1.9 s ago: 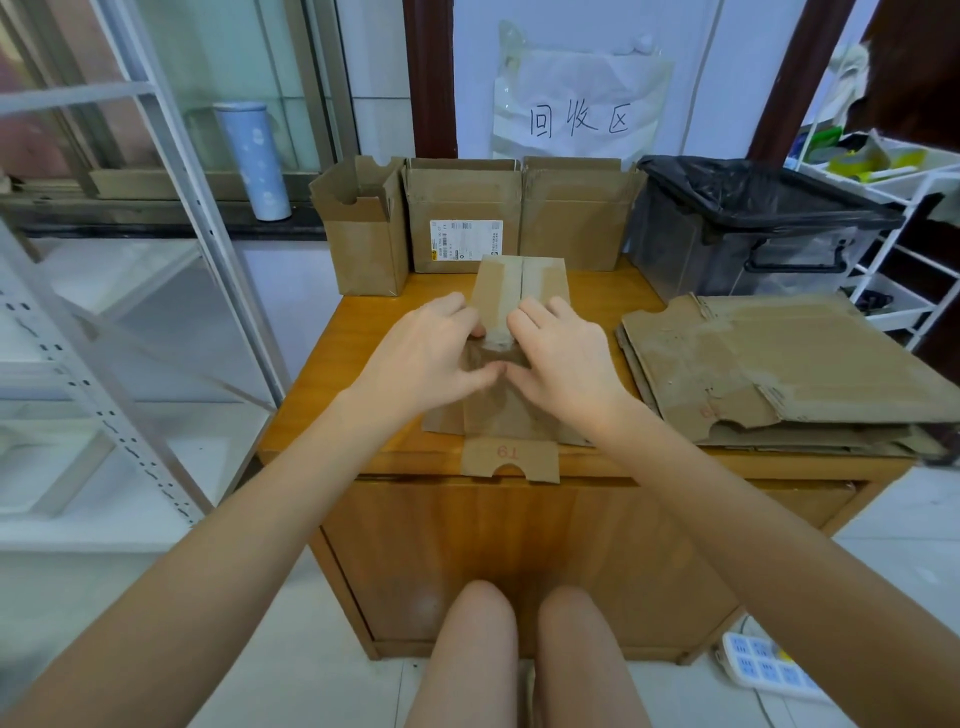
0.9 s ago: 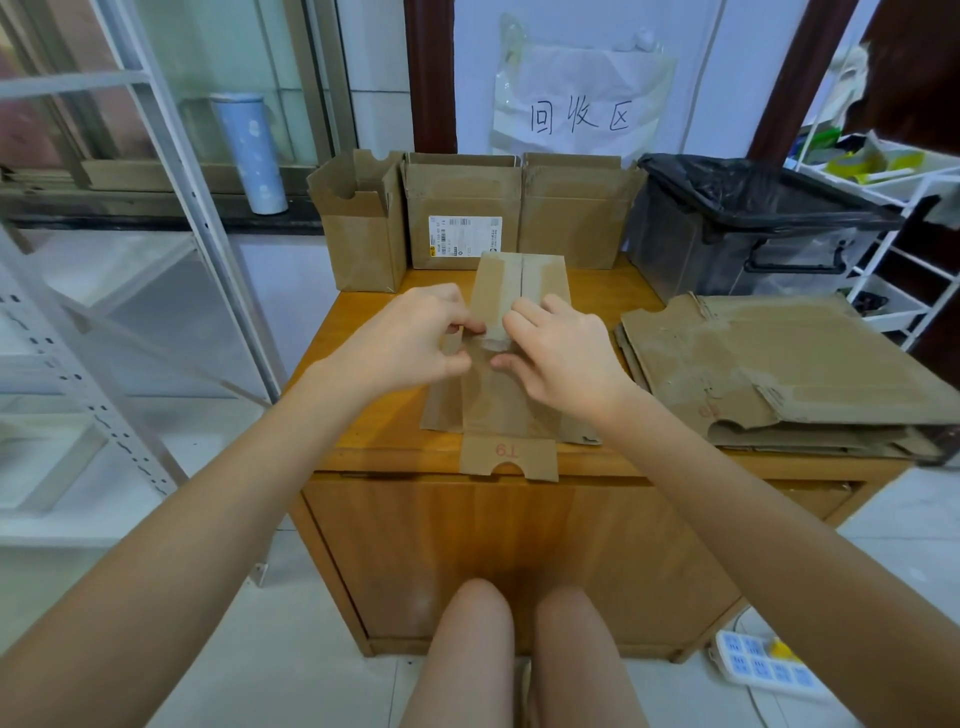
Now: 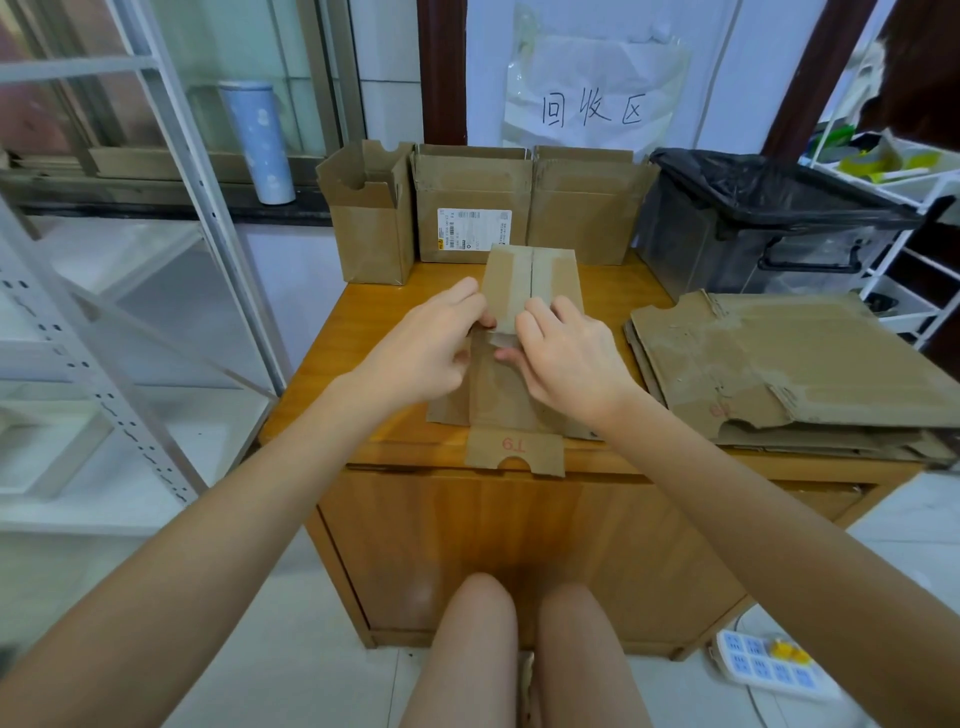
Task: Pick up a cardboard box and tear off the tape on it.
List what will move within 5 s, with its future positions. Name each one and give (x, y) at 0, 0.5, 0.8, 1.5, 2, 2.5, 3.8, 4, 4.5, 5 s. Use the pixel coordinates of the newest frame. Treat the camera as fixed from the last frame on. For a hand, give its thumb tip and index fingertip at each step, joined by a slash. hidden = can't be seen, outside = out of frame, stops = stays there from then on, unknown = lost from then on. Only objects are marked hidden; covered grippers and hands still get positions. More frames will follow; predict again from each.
left hand: (472, 351)/(494, 323) (490, 380)/(479, 305) (472, 360)/(463, 351) (474, 278)/(449, 282) (486, 336)/(533, 330) (567, 333)/(549, 329) (571, 319)/(549, 325) stops
right hand: (504, 344)/(534, 337) (491, 352)/(527, 331) (503, 345)/(529, 334) (506, 341)/(535, 335) (531, 329)/(538, 335) (552, 343)/(550, 332) (572, 348)/(580, 345) (574, 350)/(578, 349) (569, 356)/(587, 349) (572, 362)/(587, 353)

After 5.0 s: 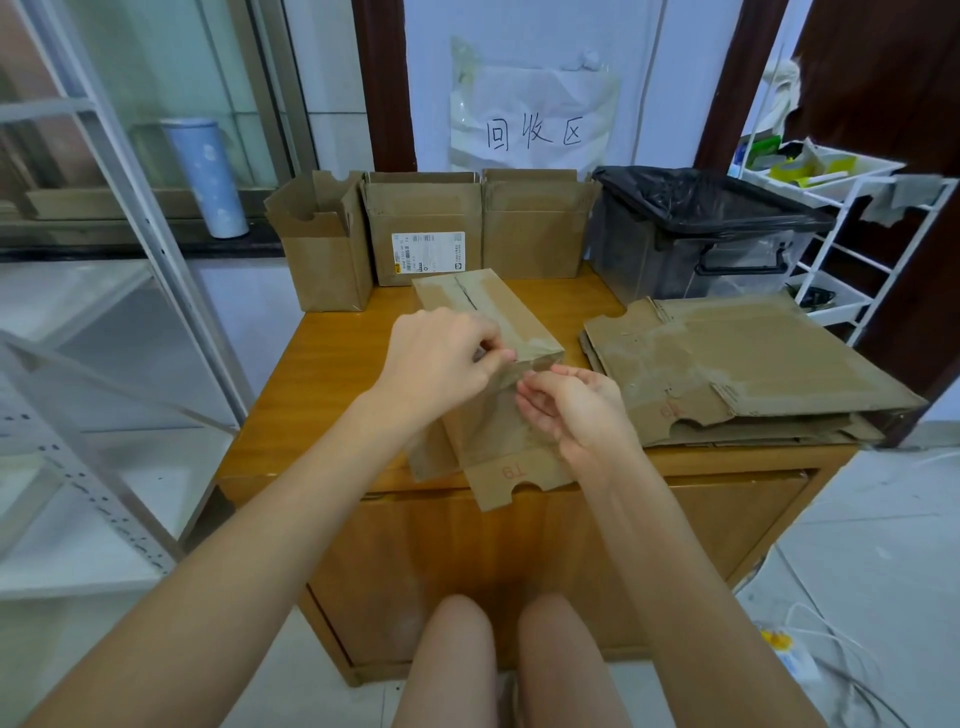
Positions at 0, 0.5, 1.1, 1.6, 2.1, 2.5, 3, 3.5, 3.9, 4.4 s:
left hand: (520, 337)/(499, 344) (516, 350)/(488, 351) (481, 340)/(474, 344) (481, 339)/(468, 344) (482, 338)/(469, 346) (480, 329)/(463, 341) stops
right hand: (522, 377)/(537, 367) (553, 345)/(575, 335) (533, 368)/(535, 369) (512, 356)/(535, 366) (525, 377)/(537, 375) (513, 354)/(528, 370) (520, 364)/(526, 364) (503, 373)/(535, 336) (537, 374)/(544, 377) (579, 344)/(574, 334)

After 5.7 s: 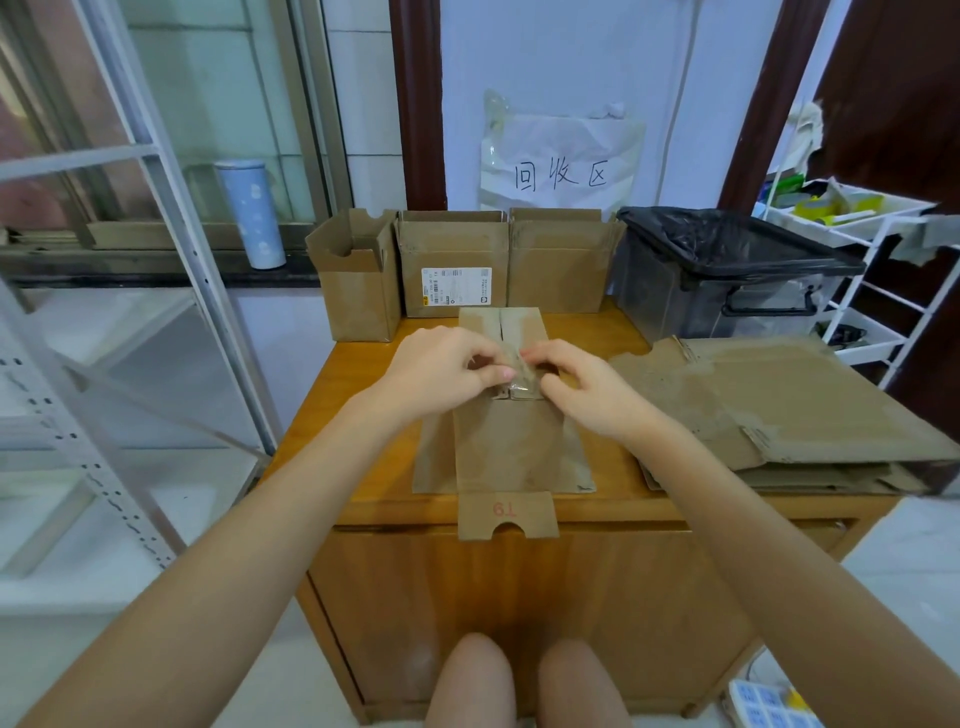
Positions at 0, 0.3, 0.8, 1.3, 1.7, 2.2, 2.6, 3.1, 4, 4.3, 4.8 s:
strip of clear packing tape: (510, 362) (513, 356) (486, 333) (489, 330) (494, 325) (496, 328) (504, 347) (498, 342) (497, 328) (491, 331) (502, 337)
left hand: (516, 364)/(513, 369) (509, 353)/(502, 370) (487, 304)/(481, 320) (513, 302)/(492, 323) (489, 344)/(495, 342) (512, 344)/(484, 313) (515, 354)/(504, 342) (517, 357)/(512, 339) (489, 309)/(489, 307) (492, 334)/(499, 322) (500, 341)/(497, 319)
right hand: (540, 373)/(516, 356) (531, 386)/(517, 362) (514, 395)/(505, 354) (489, 326)/(484, 314) (490, 325)/(503, 316) (516, 304)/(501, 320) (508, 363)/(501, 334) (499, 348)/(510, 339) (496, 384)/(507, 328) (507, 321)/(493, 319) (506, 354)/(503, 339)

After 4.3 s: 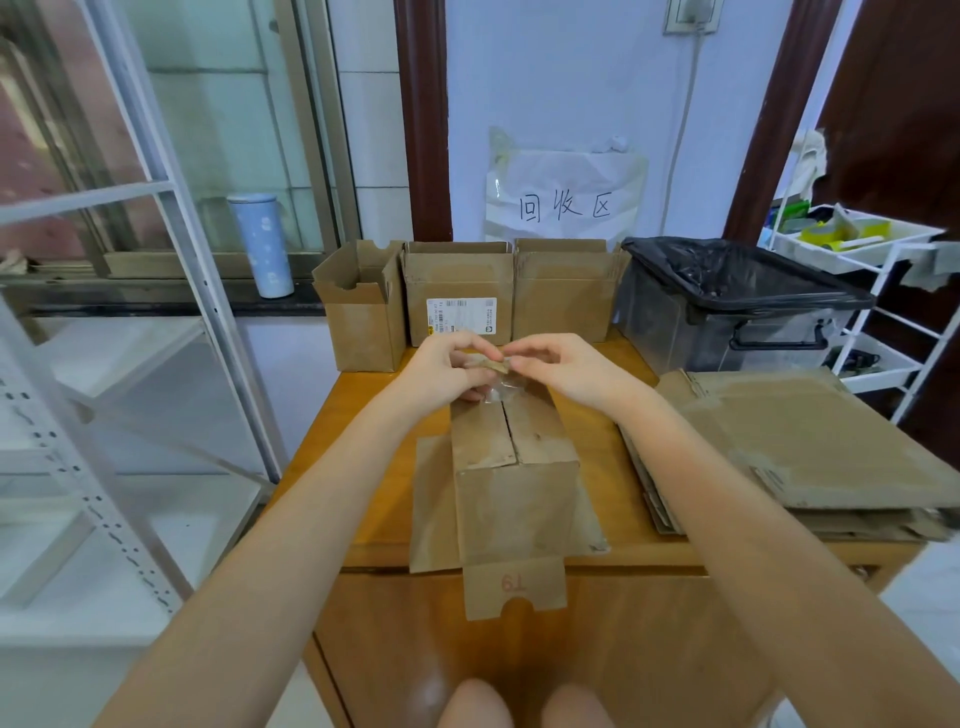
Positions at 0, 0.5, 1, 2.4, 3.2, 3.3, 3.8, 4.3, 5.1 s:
brown cardboard box marked T9: (513, 470) (514, 471) (510, 475) (508, 473) (488, 477) (488, 477) (480, 444) stops
strip of clear packing tape: (494, 369) (505, 376) (508, 373) (512, 370) (511, 357) (511, 356) (542, 351) (536, 362) (552, 376)
left hand: (495, 373)/(501, 360) (502, 380)/(500, 357) (517, 389)/(503, 361) (521, 371)/(518, 373) (494, 360)/(508, 342) (504, 353)/(488, 321) (479, 399)/(501, 376) (506, 377)/(495, 368) (514, 372)/(503, 374)
right hand: (509, 359)/(496, 356) (509, 392)/(506, 377) (525, 359)/(502, 358) (500, 385)/(510, 366) (498, 364)/(518, 361) (508, 364)/(522, 358) (534, 358)/(547, 345) (514, 359)/(521, 365) (551, 361)/(556, 361)

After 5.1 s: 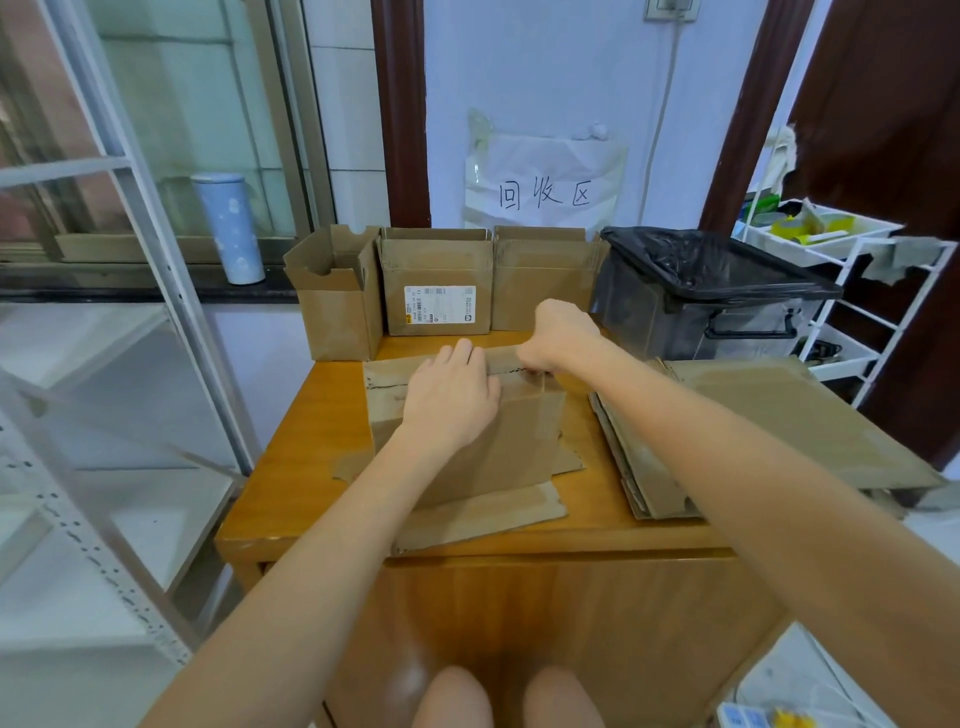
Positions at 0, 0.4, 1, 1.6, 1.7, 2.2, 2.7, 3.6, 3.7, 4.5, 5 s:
brown cardboard box marked T9: (465, 432) (463, 433) (449, 437) (443, 449) (450, 452) (462, 444) (443, 430) (429, 429) stops
strip of clear packing tape: (533, 365) (530, 360) (520, 383) (489, 412) (490, 418) (493, 418) (447, 401) (419, 405) (418, 406) (419, 406) (436, 406)
left hand: (494, 360)/(482, 362) (492, 362)/(482, 364) (479, 362)/(473, 365) (467, 396)/(491, 385) (470, 395)/(495, 390) (476, 392)/(497, 374) (435, 366)/(473, 363) (432, 372)/(453, 380) (431, 372)/(454, 380) (463, 377)/(480, 361) (465, 375)/(482, 358)
right hand: (531, 350)/(536, 349) (522, 355)/(528, 345) (547, 357)/(504, 363) (512, 397)/(509, 392) (517, 402)/(517, 400) (527, 405)/(521, 401) (504, 424)/(498, 404) (476, 423)/(475, 420) (475, 421)/(476, 422) (476, 423)/(475, 424) (500, 423)/(500, 427)

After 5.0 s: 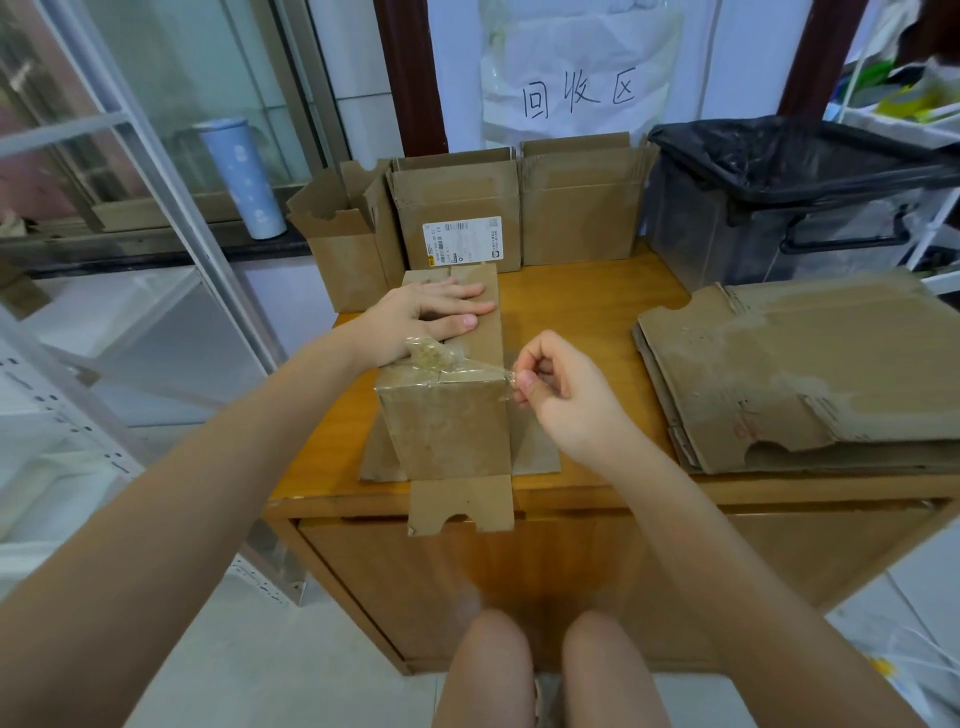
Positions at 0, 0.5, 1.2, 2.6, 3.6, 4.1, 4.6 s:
brown cardboard box marked T9: (449, 384) (493, 374) (456, 389) (458, 382) stops
strip of clear packing tape: (441, 359) (523, 339) (539, 328) (565, 322) (554, 330) (588, 347) (593, 359)
left hand: (476, 320)/(497, 300) (512, 288)/(508, 281) (498, 325)/(504, 314) (503, 316)/(518, 292) stops
right hand: (517, 374)/(515, 380) (593, 322)/(594, 313) (555, 295)/(555, 294) (578, 295)/(568, 314) (525, 322)/(556, 316) (577, 357)/(572, 310) (584, 369)/(589, 346)

